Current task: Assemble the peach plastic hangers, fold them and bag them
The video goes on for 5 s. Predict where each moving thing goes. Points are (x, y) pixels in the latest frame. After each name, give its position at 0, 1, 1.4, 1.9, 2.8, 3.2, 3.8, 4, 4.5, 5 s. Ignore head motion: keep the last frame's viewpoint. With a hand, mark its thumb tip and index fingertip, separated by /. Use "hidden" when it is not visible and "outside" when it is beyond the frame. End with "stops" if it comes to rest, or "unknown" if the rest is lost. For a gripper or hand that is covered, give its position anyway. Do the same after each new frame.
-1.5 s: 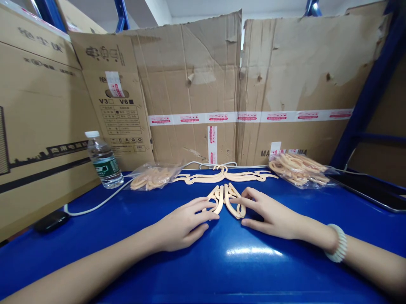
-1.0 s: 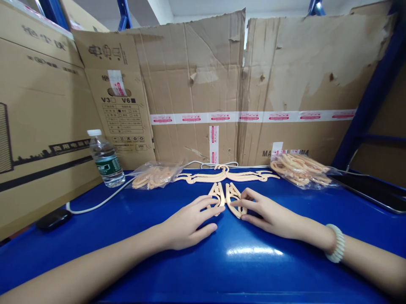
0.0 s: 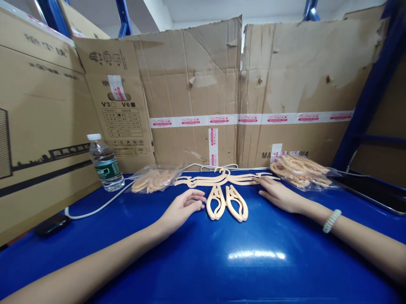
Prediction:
peach plastic folding hanger: (228, 179) (232, 174) (222, 182) (223, 185) (226, 197) (225, 218) (226, 213) (228, 213) (228, 209) (229, 215)
left hand: (204, 204)/(205, 196) (201, 195)/(193, 180) (200, 201)/(204, 195) (202, 198)/(204, 191) (202, 197)/(203, 186) (211, 204)/(205, 183) (217, 218)/(221, 208) (219, 226)/(228, 207) (218, 226)/(220, 202) (213, 244)/(227, 207)
right hand: (260, 190)/(251, 180) (265, 185)/(263, 186) (258, 195)/(255, 197) (266, 188)/(257, 192) (258, 188)/(252, 186) (248, 210)/(246, 202) (248, 223)/(232, 207) (247, 224)/(233, 209) (247, 225)/(231, 207) (249, 228)/(232, 210)

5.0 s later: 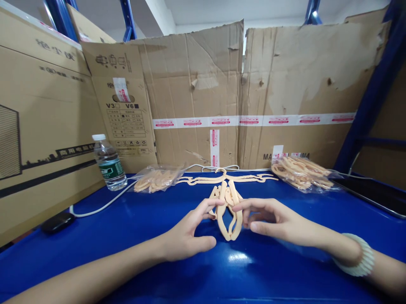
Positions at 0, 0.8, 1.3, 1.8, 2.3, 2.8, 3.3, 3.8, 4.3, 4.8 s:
peach plastic folding hanger: (237, 205) (237, 205) (233, 204) (229, 202) stops
peach plastic folding hanger: (230, 215) (258, 204) (252, 206) (247, 203) stops
left hand: (214, 244)/(228, 207) (205, 229)/(220, 216) (219, 255)/(235, 222) (217, 244)/(230, 216) (209, 226)/(218, 213) (210, 226)/(220, 211) (197, 203)/(188, 206) (197, 204)/(182, 206) (199, 204)/(189, 204) (199, 202)/(196, 202)
right hand: (249, 228)/(232, 211) (261, 214)/(252, 202) (259, 228)/(245, 201) (251, 221)/(243, 200) (253, 221)/(243, 200) (254, 221)/(244, 197) (259, 202)/(255, 193) (261, 197)/(258, 191) stops

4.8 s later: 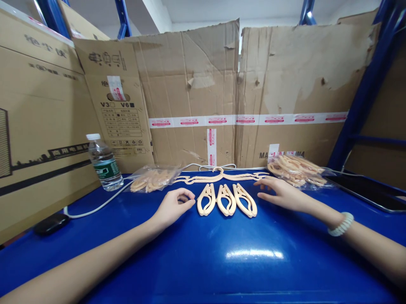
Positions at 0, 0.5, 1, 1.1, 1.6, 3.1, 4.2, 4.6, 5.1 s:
peach plastic folding hanger: (222, 177) (222, 176) (222, 176) (223, 176) (227, 175) (223, 180) (223, 180) (226, 186) (225, 210)
left hand: (196, 201)/(193, 200) (197, 201)/(194, 200) (196, 200)/(193, 199) (196, 200)/(193, 199) (195, 198)/(192, 198) (200, 195)/(202, 192) (199, 195)/(201, 190) (200, 195)/(201, 190) (206, 200)/(206, 194)
right hand: (258, 193)/(254, 187) (253, 190)/(251, 176) (253, 188)/(248, 178) (253, 188)/(248, 179) (255, 184)/(258, 186) (261, 189)/(256, 190) (262, 183)/(251, 173) (260, 184)/(252, 177) (247, 195)/(251, 184)

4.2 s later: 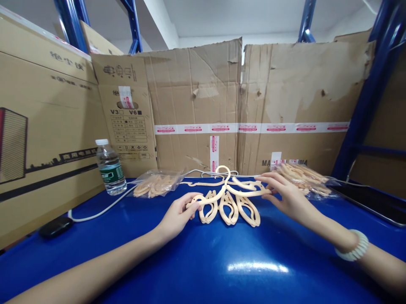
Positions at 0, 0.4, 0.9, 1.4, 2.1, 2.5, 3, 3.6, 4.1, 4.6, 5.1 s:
peach plastic folding hanger: (226, 187) (229, 194) (228, 218) (226, 227) (231, 215) (231, 219) (229, 215) (238, 222) (272, 207) (266, 208) (263, 204)
left hand: (202, 202)/(204, 197) (203, 202)/(204, 196) (209, 208)/(209, 201) (211, 209)/(205, 196) (215, 226)/(221, 210) (220, 236)/(226, 210) (217, 227)/(220, 203) (217, 240)/(223, 219) (212, 228)/(213, 213) (209, 230)/(216, 220) (222, 264)/(228, 220)
right hand: (265, 191)/(254, 181) (263, 193)/(255, 185) (250, 204)/(254, 192) (246, 235)/(230, 224) (246, 232)/(230, 210) (251, 249)/(229, 213) (251, 246)/(230, 208) (254, 229)/(234, 213) (260, 203)/(266, 207) (266, 211)/(260, 200) (256, 254)/(239, 210)

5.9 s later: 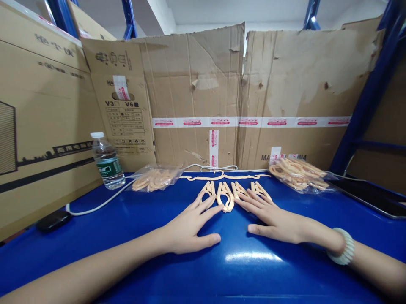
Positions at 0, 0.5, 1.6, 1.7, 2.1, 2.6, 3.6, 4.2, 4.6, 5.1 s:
peach plastic folding hanger: (223, 176) (223, 176) (223, 176) (223, 176) (223, 176) (223, 175) (240, 159) (235, 167) (230, 171) (225, 178)
left hand: (219, 240)/(224, 206) (210, 225)/(213, 209) (204, 212)/(211, 204) (203, 211)/(210, 204) (202, 210)/(209, 204) (202, 208)/(208, 202) (197, 194)/(198, 187) (195, 193)/(185, 178) (192, 188)/(187, 180) (202, 199)/(203, 184)
right hand: (248, 230)/(235, 199) (265, 217)/(252, 196) (264, 190)/(256, 186) (263, 188)/(257, 186) (264, 180)/(260, 180) (251, 177)/(247, 177) (276, 171)/(279, 173) (268, 188)/(265, 187) (264, 193)/(260, 192) (263, 197)/(258, 196)

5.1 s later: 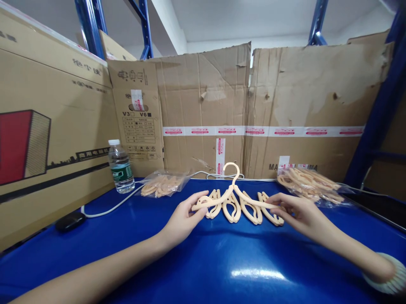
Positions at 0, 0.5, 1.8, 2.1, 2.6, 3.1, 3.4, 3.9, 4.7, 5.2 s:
peach plastic folding hanger: (233, 187) (233, 194) (234, 194) (236, 196) (240, 231) (231, 224) (236, 220) (238, 217) (238, 216) (247, 224)
left hand: (209, 207)/(210, 192) (206, 201)/(206, 197) (207, 202)/(207, 197) (208, 203)/(206, 198) (218, 217)/(217, 208) (219, 214)/(209, 202) (222, 225)/(223, 202) (226, 237)/(225, 204) (225, 244)/(230, 207) (228, 258)/(234, 211)
right hand: (271, 208)/(266, 207) (275, 205)/(268, 205) (276, 200)/(272, 179) (275, 202)/(266, 193) (267, 210)/(263, 197) (259, 255)/(238, 226) (262, 258)/(239, 220) (265, 253)/(243, 214) (265, 254)/(242, 217) (269, 246)/(244, 219)

